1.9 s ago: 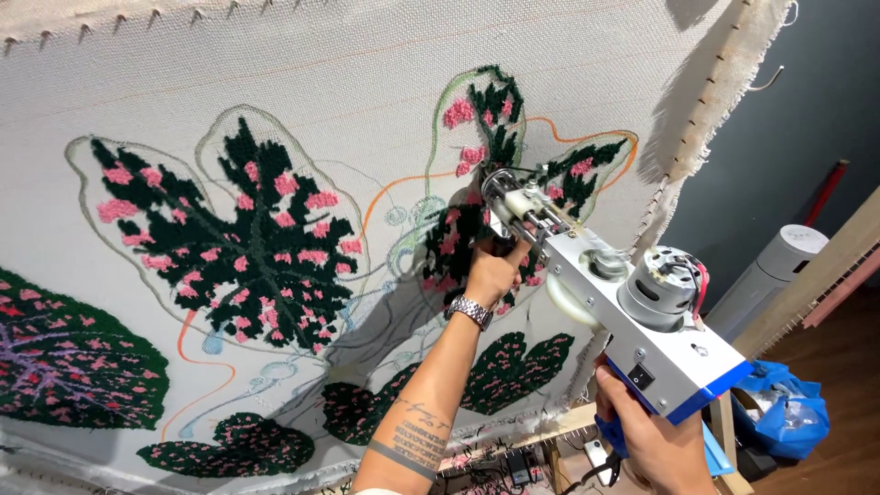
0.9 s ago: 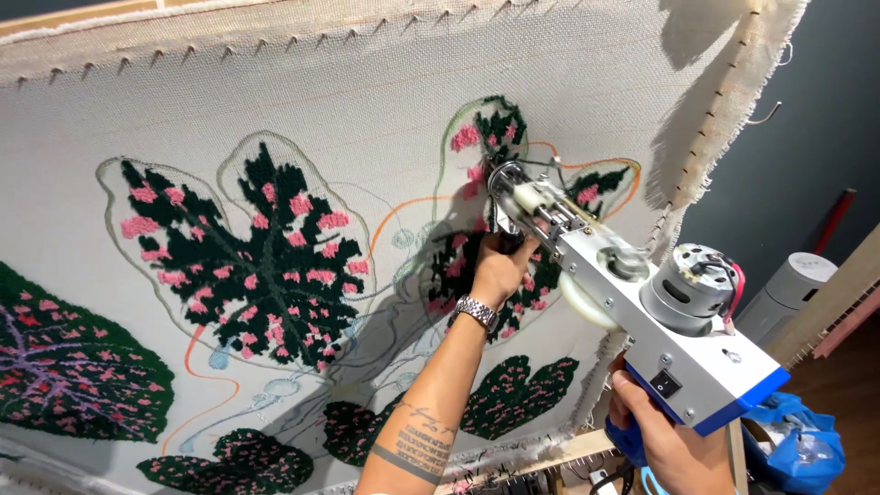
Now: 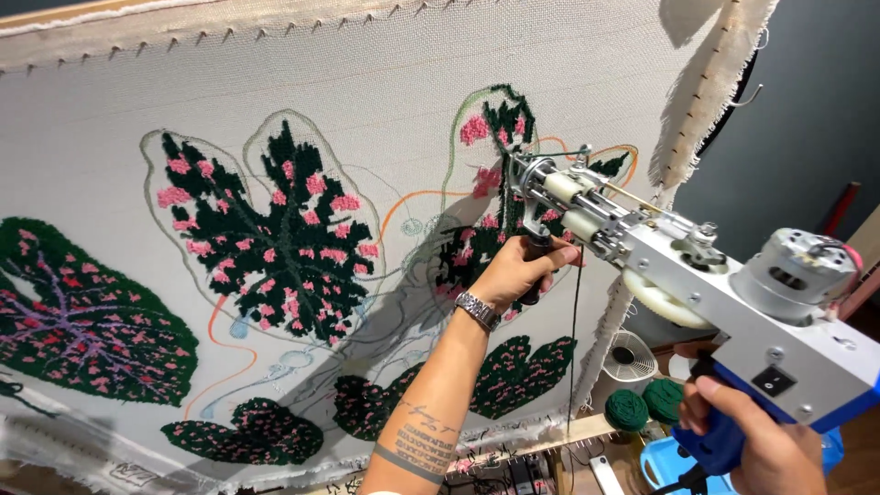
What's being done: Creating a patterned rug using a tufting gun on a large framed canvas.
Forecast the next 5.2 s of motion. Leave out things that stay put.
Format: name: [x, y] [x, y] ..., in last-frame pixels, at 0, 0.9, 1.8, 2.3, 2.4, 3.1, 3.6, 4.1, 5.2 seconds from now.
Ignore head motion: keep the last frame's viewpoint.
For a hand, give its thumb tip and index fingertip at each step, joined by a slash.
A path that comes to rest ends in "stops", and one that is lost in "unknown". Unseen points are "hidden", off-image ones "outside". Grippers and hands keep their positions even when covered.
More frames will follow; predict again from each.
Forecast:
white and blue tufting gun: [708, 296] [715, 334] [679, 343] [656, 336] [642, 332] [602, 338] [601, 330] [608, 323] [615, 313]
left hand: [568, 254]/[574, 252] [581, 299]/[584, 297] [567, 330]/[565, 329] [562, 318]/[557, 309] [557, 308]/[551, 303] [533, 287]/[524, 297] [529, 279]/[526, 282] [535, 267]/[530, 272] [533, 256]/[530, 263]
right hand: [708, 381]/[702, 364] [725, 425]/[715, 402] [688, 418]/[672, 401] [657, 406]/[650, 388] [643, 404]/[640, 388] [585, 403]/[586, 395] [581, 394]/[579, 380] [587, 392]/[586, 384] [590, 384]/[595, 368]

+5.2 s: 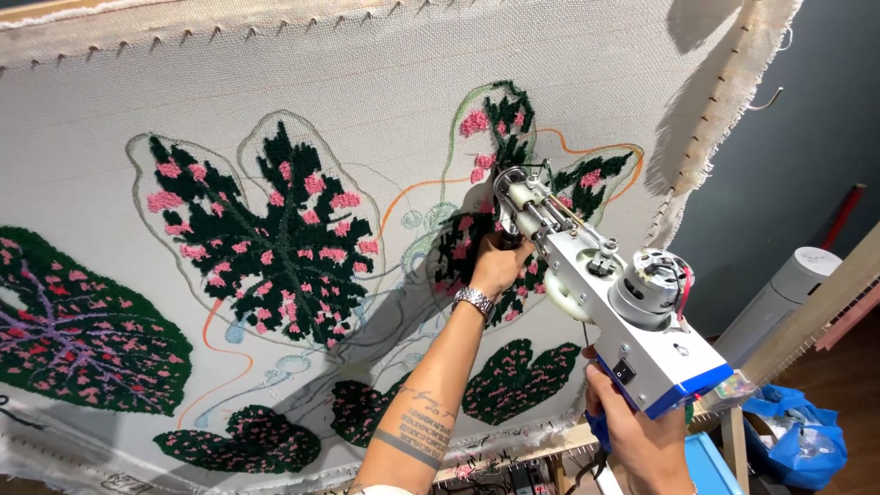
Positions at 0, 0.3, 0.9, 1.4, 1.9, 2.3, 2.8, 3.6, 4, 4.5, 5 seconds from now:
white and blue tufting gun: [616, 301] [619, 300] [636, 288] [717, 304] [739, 309] [755, 309] [738, 316] [717, 324] [694, 314] [682, 306] [631, 304]
left hand: [533, 243]/[530, 251] [537, 236]/[533, 253] [543, 227]/[534, 249] [592, 262]/[594, 261] [608, 266]/[600, 256] [611, 261]/[607, 252] [613, 294]/[613, 284] [592, 307]/[599, 308] [580, 297]/[587, 295] [581, 292]/[580, 296] [550, 275]/[547, 274]
right hand: [590, 373]/[596, 357] [595, 371]/[596, 360] [609, 367]/[609, 356] [720, 394]/[710, 369] [735, 403]/[710, 369] [756, 407]/[725, 371] [759, 417]/[738, 391] [746, 416]/[726, 395] [722, 399]/[701, 374] [707, 388]/[697, 373] [625, 383]/[621, 365]

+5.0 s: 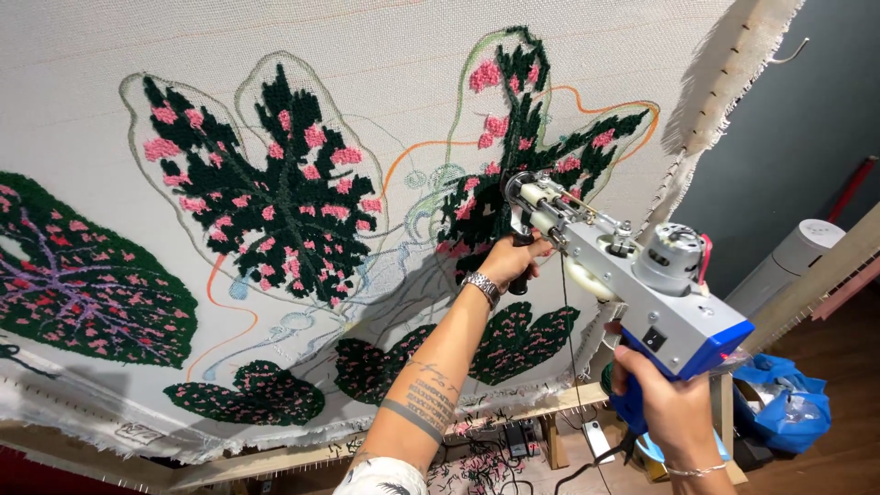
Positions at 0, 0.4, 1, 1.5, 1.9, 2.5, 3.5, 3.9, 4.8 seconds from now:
white and blue tufting gun: [630, 275] [622, 280] [615, 275] [625, 276] [633, 276] [639, 271] [652, 266] [710, 274] [712, 304]
left hand: [549, 245]/[546, 245] [547, 240]/[537, 256] [541, 231]/[540, 242] [547, 229]/[540, 250] [553, 226]/[551, 243] [552, 216]/[545, 240] [556, 207]/[560, 223] [588, 235]/[595, 231] [598, 276]/[598, 278]
right hand: [619, 351]/[617, 333] [611, 351]/[608, 342] [606, 350]/[605, 339] [611, 352]/[607, 338] [616, 351]/[613, 339] [616, 347]/[611, 337] [632, 346]/[630, 340] [712, 363]/[704, 346] [728, 393]/[711, 362]

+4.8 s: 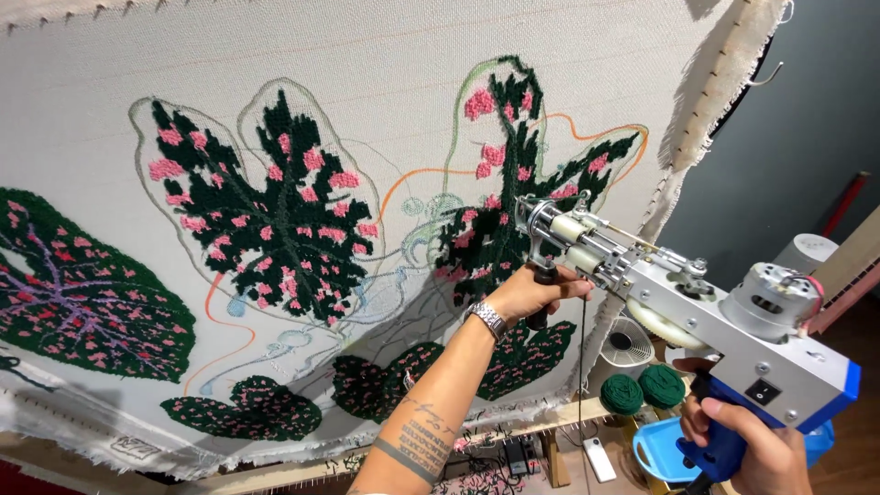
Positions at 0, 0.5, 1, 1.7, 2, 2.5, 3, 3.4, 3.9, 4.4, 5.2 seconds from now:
white and blue tufting gun: [696, 316] [677, 317] [643, 312] [609, 306] [606, 303] [608, 304] [610, 306] [610, 300] [619, 297] [688, 302] [664, 340]
left hand: [586, 289]/[587, 292] [575, 298]/[575, 300] [556, 283]/[552, 285] [539, 262]/[531, 274] [532, 259]/[526, 273] [537, 255]/[522, 278] [535, 252]/[529, 270] [533, 247]/[525, 269] [541, 240]/[534, 257] [581, 261]/[578, 264] [532, 339]/[541, 334]
right hand: [714, 403]/[698, 373] [690, 397]/[670, 371] [644, 385]/[641, 370] [595, 372]/[592, 360] [594, 371]/[590, 355] [592, 374]/[592, 368] [587, 374]/[584, 363] [586, 370]/[585, 355] [590, 364]/[590, 349] [687, 394]/[683, 358] [728, 436]/[684, 402]

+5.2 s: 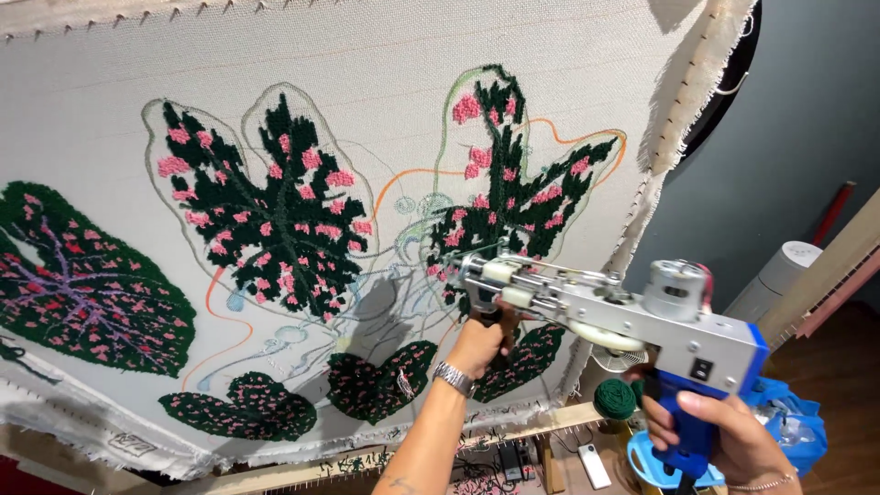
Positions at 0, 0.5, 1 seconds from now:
white and blue tufting gun: [633, 319] [557, 328] [270, 324]
left hand: [514, 323]/[522, 319] [465, 329]/[467, 336] [225, 366]/[231, 359]
right hand: [685, 401]/[651, 376] [519, 453]/[525, 460] [752, 458]/[741, 457]

